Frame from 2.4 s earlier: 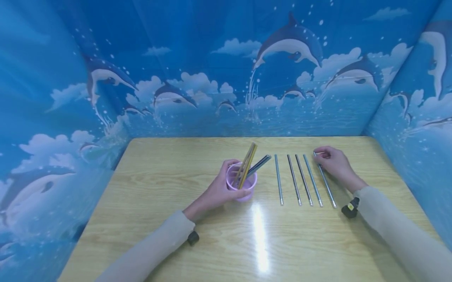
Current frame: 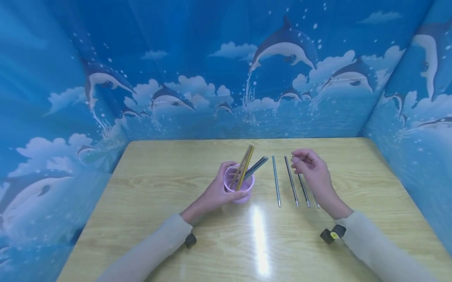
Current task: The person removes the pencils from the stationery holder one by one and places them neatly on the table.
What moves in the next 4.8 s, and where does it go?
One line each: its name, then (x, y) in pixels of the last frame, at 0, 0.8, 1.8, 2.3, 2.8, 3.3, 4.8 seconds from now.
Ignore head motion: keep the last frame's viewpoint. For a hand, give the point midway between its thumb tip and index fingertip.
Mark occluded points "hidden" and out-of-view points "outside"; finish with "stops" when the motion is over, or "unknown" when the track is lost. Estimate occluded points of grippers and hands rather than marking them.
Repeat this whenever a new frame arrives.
teal pencil: (253, 168) (253, 168) (260, 164) (275, 158) (289, 159) (310, 159) (334, 173)
right hand: (292, 156) (267, 162) (271, 156) (288, 146) (303, 139) (320, 134) (326, 146)

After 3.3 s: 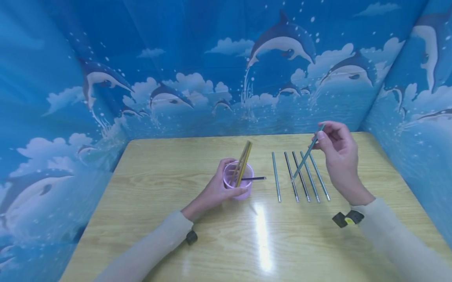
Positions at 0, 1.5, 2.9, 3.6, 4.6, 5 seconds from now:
teal pencil: (308, 154) (333, 167) (331, 173) (324, 175) stops
right hand: (318, 129) (325, 141) (317, 152) (324, 145) (281, 168) (269, 178)

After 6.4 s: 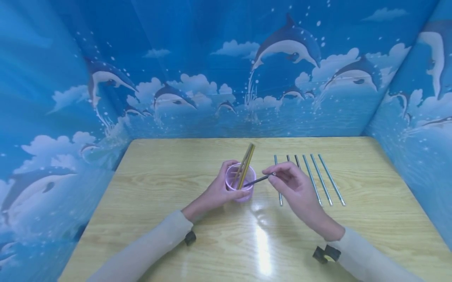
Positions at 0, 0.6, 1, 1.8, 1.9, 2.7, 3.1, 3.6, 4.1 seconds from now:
dark purple pencil: (259, 179) (273, 169) (294, 167) (331, 172) (334, 171) (343, 173) (342, 178) stops
right hand: (270, 176) (289, 159) (308, 147) (333, 137) (334, 137) (332, 144) (327, 151) (327, 154) (333, 147)

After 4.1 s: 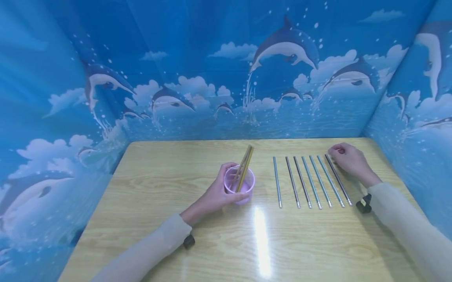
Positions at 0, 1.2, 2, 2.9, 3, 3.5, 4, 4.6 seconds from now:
yellow pencil: (245, 170) (245, 170) (245, 170) (250, 168) (252, 167) (268, 160) (289, 155) (320, 165)
right hand: (332, 149) (293, 145) (252, 153) (259, 151) (262, 150) (281, 139) (306, 134) (334, 136)

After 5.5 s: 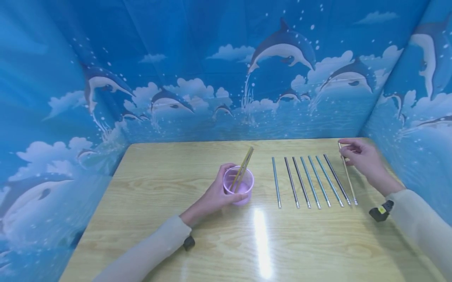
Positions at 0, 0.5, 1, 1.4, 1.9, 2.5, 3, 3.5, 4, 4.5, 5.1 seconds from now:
yellow pencil: (243, 168) (243, 168) (243, 168) (243, 168) (243, 168) (243, 168) (244, 168) (246, 170) (265, 163) (288, 152) (326, 161)
right hand: (339, 145) (338, 153) (336, 154) (339, 150) (319, 147) (273, 145) (250, 155) (255, 156) (277, 144) (306, 133) (336, 134)

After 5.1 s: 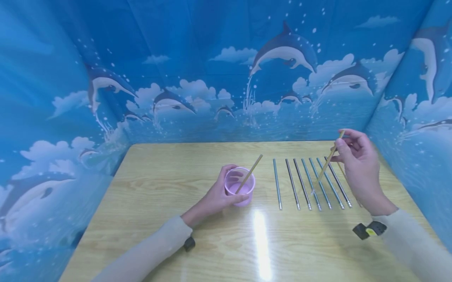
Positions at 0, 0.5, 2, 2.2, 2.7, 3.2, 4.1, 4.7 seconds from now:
yellow pencil: (327, 163) (355, 172) (356, 179) stops
right hand: (338, 136) (352, 141) (346, 154) (351, 151) (352, 146) (329, 146) (268, 157) (256, 161)

